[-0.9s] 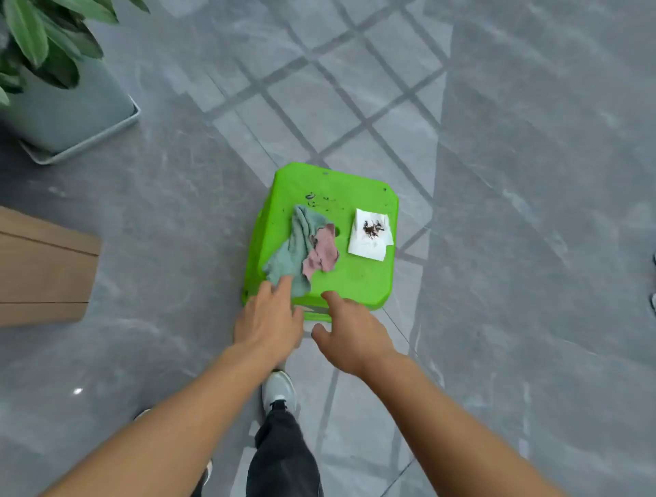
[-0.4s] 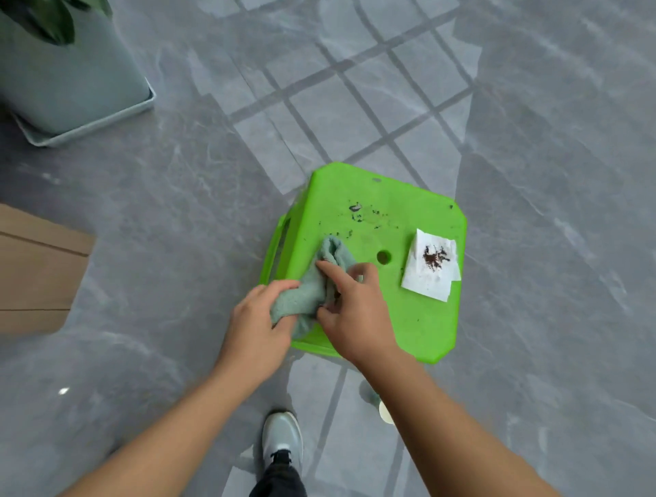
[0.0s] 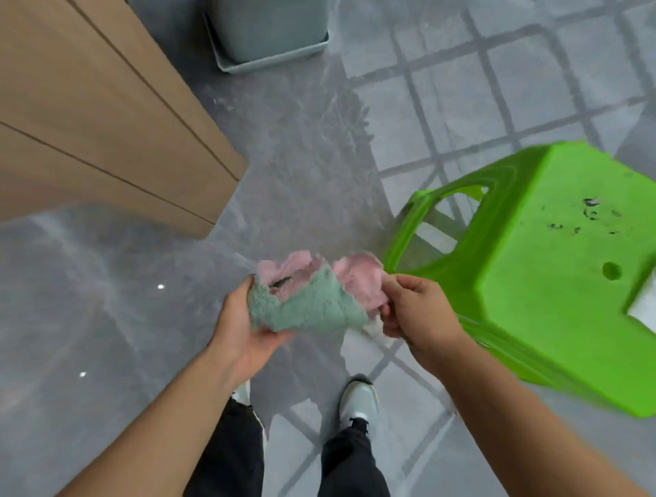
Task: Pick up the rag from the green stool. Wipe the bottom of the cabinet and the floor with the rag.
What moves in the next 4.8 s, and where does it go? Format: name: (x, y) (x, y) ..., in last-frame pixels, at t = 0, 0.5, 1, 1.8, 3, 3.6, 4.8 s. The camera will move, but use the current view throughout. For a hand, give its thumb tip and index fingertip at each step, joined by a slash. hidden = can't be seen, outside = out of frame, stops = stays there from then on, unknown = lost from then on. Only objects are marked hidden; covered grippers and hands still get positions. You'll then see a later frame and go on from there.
green and pink rag: (317, 294) (211, 264) (234, 220) (216, 242) (173, 247) (126, 234) (243, 195)
left hand: (269, 275)/(293, 271) (189, 272)/(183, 275) (212, 263)/(186, 253) (214, 279)/(177, 263) (215, 280)/(179, 262) (214, 282)/(172, 265) (217, 279)/(180, 264)
right hand: (378, 283)/(376, 299) (268, 225)/(259, 237) (218, 238)/(238, 196) (203, 259)/(223, 211) (155, 269)/(169, 242) (135, 257)/(127, 236) (246, 218)/(236, 209)

